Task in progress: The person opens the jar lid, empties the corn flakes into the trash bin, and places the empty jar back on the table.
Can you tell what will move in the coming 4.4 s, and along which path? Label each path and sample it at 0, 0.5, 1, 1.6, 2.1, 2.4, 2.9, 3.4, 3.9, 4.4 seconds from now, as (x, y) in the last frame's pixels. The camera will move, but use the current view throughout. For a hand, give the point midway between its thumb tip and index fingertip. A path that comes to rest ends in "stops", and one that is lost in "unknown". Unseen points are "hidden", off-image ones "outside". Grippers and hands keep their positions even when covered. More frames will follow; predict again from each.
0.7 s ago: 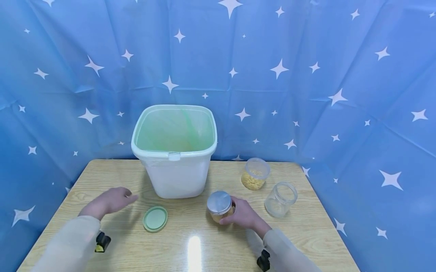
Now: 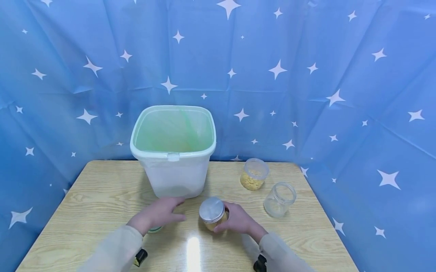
clear jar of corn flakes: (215, 217) (211, 221) (211, 222) stops
silver metal jar lid: (212, 209) (207, 213) (207, 216) (207, 219) (207, 219) (207, 219) (206, 218) (206, 216) (207, 216) (206, 220)
left hand: (192, 209) (208, 213) (212, 218) (214, 220) (214, 219) (214, 220) (214, 220) (214, 219) (214, 218) (212, 221)
right hand: (218, 217) (214, 222) (213, 224) stops

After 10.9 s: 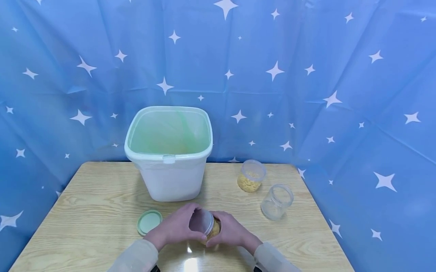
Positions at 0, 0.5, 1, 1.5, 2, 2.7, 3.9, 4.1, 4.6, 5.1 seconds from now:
silver metal jar lid: (201, 222) (199, 225) (199, 223) (200, 225) (200, 223) (198, 221) (181, 222) (181, 222) (184, 225) (184, 225)
left hand: (209, 221) (210, 227) (210, 224) (210, 226) (210, 223) (209, 220) (189, 219) (188, 218) (190, 224) (188, 226)
right hand: (209, 229) (207, 230) (206, 229) (208, 230) (208, 229) (209, 229) (217, 225) stops

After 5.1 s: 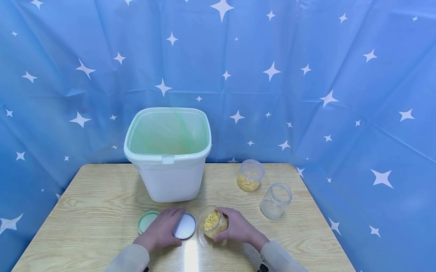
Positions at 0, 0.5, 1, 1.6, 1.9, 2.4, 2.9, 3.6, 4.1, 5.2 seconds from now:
clear jar of corn flakes: (213, 224) (218, 216) (223, 199) (229, 170) (231, 161) (236, 143) (232, 128) (215, 119) (212, 118) (210, 116)
left hand: (188, 226) (172, 210) (146, 189) (128, 162) (131, 160) (135, 160) (138, 158) stops
right hand: (219, 223) (223, 216) (230, 200) (235, 171) (237, 163) (242, 148) (239, 135) (225, 127) (222, 122) (221, 116)

